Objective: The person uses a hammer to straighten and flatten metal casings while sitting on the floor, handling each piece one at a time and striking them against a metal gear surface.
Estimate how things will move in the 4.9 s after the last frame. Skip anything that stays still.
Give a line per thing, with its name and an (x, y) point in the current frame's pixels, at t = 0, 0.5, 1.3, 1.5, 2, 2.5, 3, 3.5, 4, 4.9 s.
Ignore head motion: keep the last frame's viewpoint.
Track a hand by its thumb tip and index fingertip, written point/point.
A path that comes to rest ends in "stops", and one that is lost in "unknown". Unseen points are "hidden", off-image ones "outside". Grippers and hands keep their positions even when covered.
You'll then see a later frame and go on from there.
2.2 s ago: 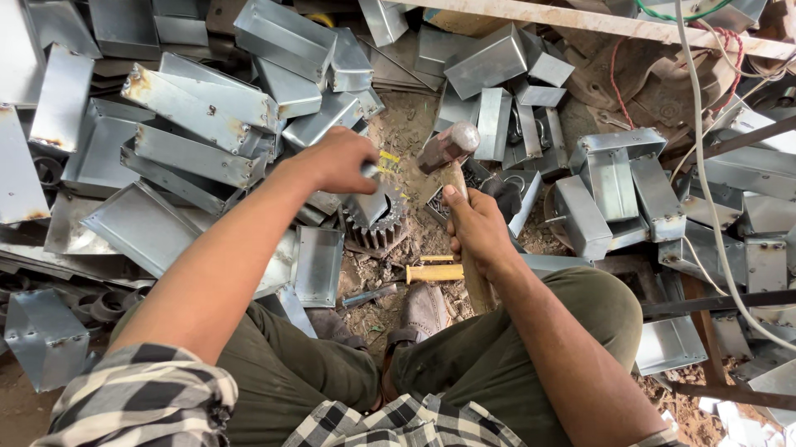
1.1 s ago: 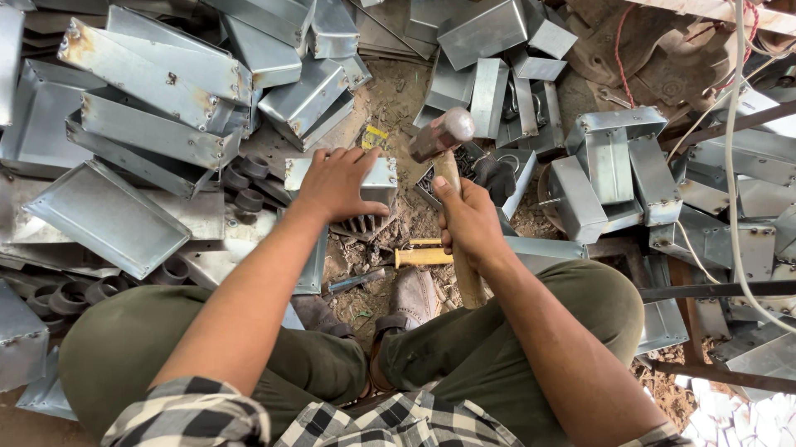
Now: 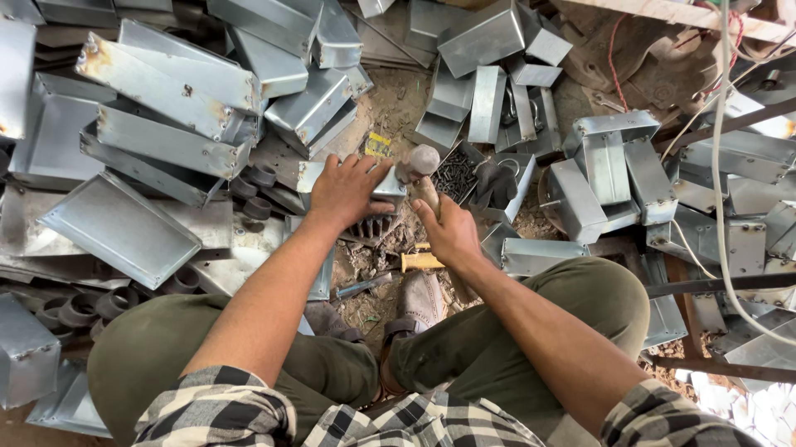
wooden-handled sledge hammer: (425, 189) (436, 171) (441, 158) (426, 171) (401, 174) (407, 178) (396, 189) (421, 168) (415, 166) (443, 174)
deep sheet-metal box casing: (351, 181) (349, 186) (352, 159) (341, 165) (328, 168) (327, 173) (323, 174) (335, 171) (336, 165) (353, 179)
left hand: (390, 217)/(386, 160) (388, 215)/(385, 161) (391, 180)/(376, 170) (381, 177)/(373, 174) (379, 177)/(372, 187) (382, 179)/(371, 187) (382, 180)/(373, 186) (381, 182)/(373, 187) (380, 178)/(368, 191) (357, 151)/(353, 161)
right hand: (419, 200)/(432, 216) (427, 185)/(436, 203) (434, 175)/(437, 194) (418, 188)/(425, 200) (397, 199)/(411, 192) (401, 199)/(412, 195) (394, 207)/(410, 209) (409, 192)/(420, 195) (414, 188)/(424, 194) (433, 193)/(438, 206)

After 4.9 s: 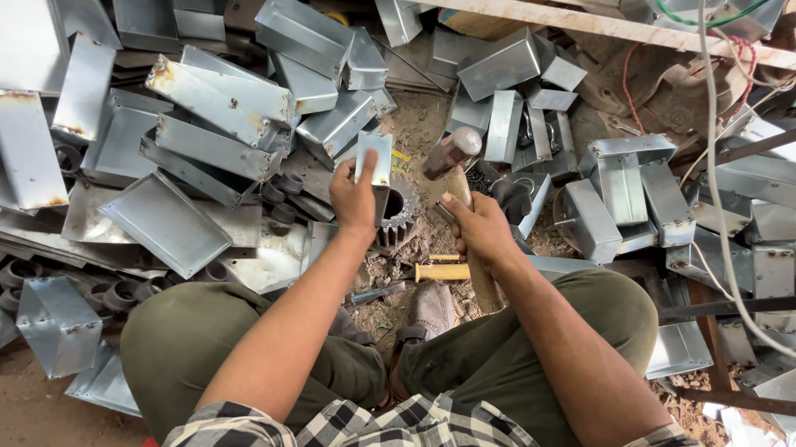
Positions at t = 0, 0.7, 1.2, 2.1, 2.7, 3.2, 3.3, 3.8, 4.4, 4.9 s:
wooden-handled sledge hammer: (456, 179) (440, 195) (439, 194) (446, 176) (471, 169) (468, 168) (462, 169) (454, 163) (417, 174) (415, 166)
deep sheet-metal box casing: (372, 171) (379, 190) (376, 189) (381, 191) (390, 168) (104, 103) stops
shallow sheet-metal tray casing: hidden hidden hidden hidden hidden (383, 194) (378, 196) (385, 172) (388, 175) (399, 175)
left hand: (378, 156)/(374, 166) (394, 164)/(372, 172) (392, 155)/(383, 167) (395, 156)/(384, 172) (407, 214)/(399, 201) (367, 181)/(338, 163) (356, 183)/(342, 175) (366, 171)/(353, 151) (378, 186)/(360, 161) (385, 187)/(366, 160)
right hand: (446, 196)/(450, 210) (439, 205)/(442, 212) (434, 209)/(446, 217) (444, 189)/(452, 208) (467, 177)/(463, 201) (460, 180)/(457, 200) (457, 180)/(455, 201) (446, 180)/(443, 193) (408, 190)/(415, 197) (404, 186)/(413, 193)

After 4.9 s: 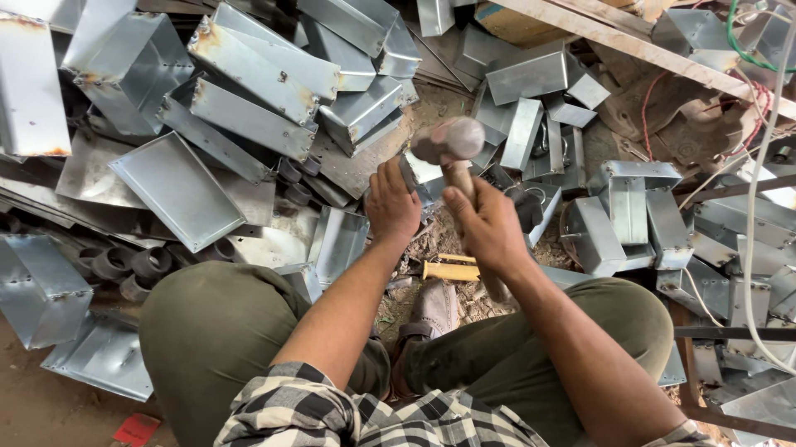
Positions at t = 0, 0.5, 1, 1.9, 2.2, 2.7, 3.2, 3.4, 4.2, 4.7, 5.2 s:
wooden-handled sledge hammer: (456, 173) (436, 160) (471, 158) (485, 176) (510, 182) (508, 178) (504, 178) (508, 178) (503, 173) stops
shallow sheet-metal tray casing: (424, 176) (442, 167) (432, 184) (416, 179) (404, 191) (407, 186) (411, 189) stops
steel chisel: (397, 284) (397, 284) (397, 284) (397, 284) (397, 284) (397, 284) (397, 284) (397, 284) (393, 280) (434, 282) (442, 169)
left hand: (409, 186)/(395, 157) (414, 189)/(399, 159) (400, 194)/(396, 158) (383, 188)/(385, 153) (373, 188)/(367, 179) (372, 186)/(366, 179) (377, 188)/(372, 182) (353, 173)/(354, 190) (371, 283)/(368, 287) (415, 292)/(416, 278) (416, 185)/(414, 170)
right hand: (445, 192)/(448, 199) (434, 177)/(445, 197) (464, 181)/(470, 201) (474, 195)/(477, 212) (497, 192)/(495, 209) stops

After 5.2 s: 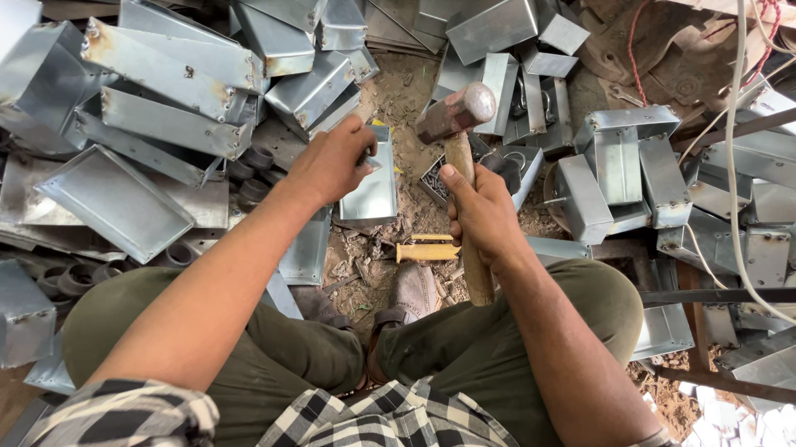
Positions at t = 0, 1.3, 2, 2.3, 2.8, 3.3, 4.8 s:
wooden-handled sledge hammer: (458, 149) (459, 190) (446, 173) (441, 173) (443, 173) (440, 172) (442, 139)
steel chisel: (368, 155) (354, 151) (359, 152) (357, 153) (359, 154) (362, 154) (344, 143)
left hand: (370, 171)/(367, 155) (384, 175)/(376, 166) (388, 174)/(379, 164) (388, 172)/(378, 163) (388, 172)/(377, 167) (388, 174)/(381, 165) (377, 152)/(369, 147)
right hand: (447, 168)/(451, 187) (446, 202)/(444, 219) (437, 209)/(441, 229) (434, 208)/(438, 225) (436, 207)/(439, 228) (435, 207)/(437, 230) (448, 173)/(445, 209)

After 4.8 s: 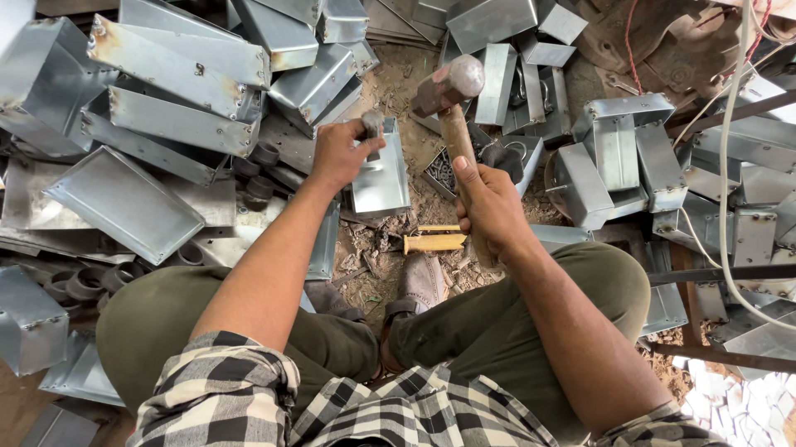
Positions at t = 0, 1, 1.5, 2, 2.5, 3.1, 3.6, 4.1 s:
wooden-handled sledge hammer: (454, 124) outside (458, 134) (460, 125) outside (463, 124) (469, 106) (429, 151)
steel chisel: (373, 128) (384, 152) (371, 131) (380, 139) (385, 143) (378, 137) (380, 140) (383, 155)
left hand: (385, 142)/(376, 137) (393, 165)/(383, 151) (385, 145)/(375, 140) (388, 157)/(380, 147) (390, 161)/(383, 152) (390, 150)/(380, 144) (393, 156)/(384, 150) (396, 160)/(386, 141)
right hand: (461, 158)/(458, 193) (584, 97)/(540, 108) (460, 166)/(459, 196) (468, 160)/(462, 192) (561, 74)/(528, 104) (450, 172)/(460, 184) (452, 164)/(466, 173) (436, 175)/(456, 192)

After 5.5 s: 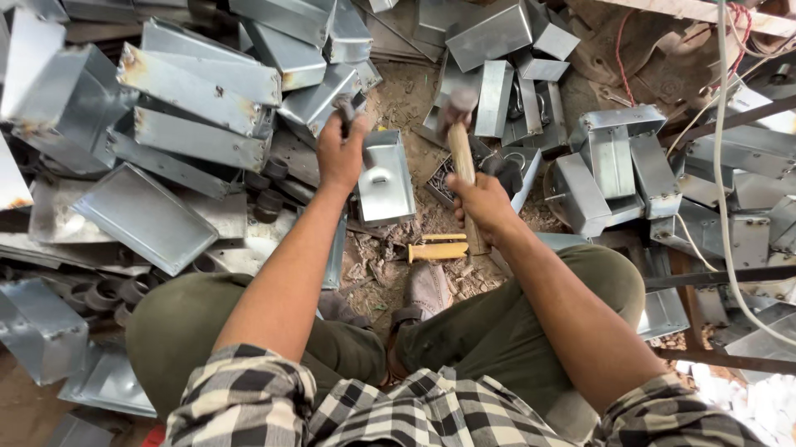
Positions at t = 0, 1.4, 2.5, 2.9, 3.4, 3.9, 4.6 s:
wooden-handled sledge hammer: (459, 139) (466, 184) (446, 65) (463, 68) (525, 100) (447, 117) (448, 154)
shallow sheet-metal tray casing: (384, 176) (382, 123) (378, 172) stops
steel chisel: (346, 112) hidden (355, 156) (377, 134) (394, 164) (377, 153) (344, 113)
left hand: (365, 125)/(360, 129) (367, 116)/(381, 116) (364, 163)/(351, 163) (387, 143)/(384, 138) (400, 175)/(392, 157) (387, 164)/(378, 156) (360, 119)/(352, 128)
right hand: (451, 176)/(455, 191) (474, 219)/(461, 183) (441, 156)/(453, 122) (444, 158)/(453, 142) (478, 168)/(479, 173) (451, 169)/(449, 180) (450, 185)/(450, 189)

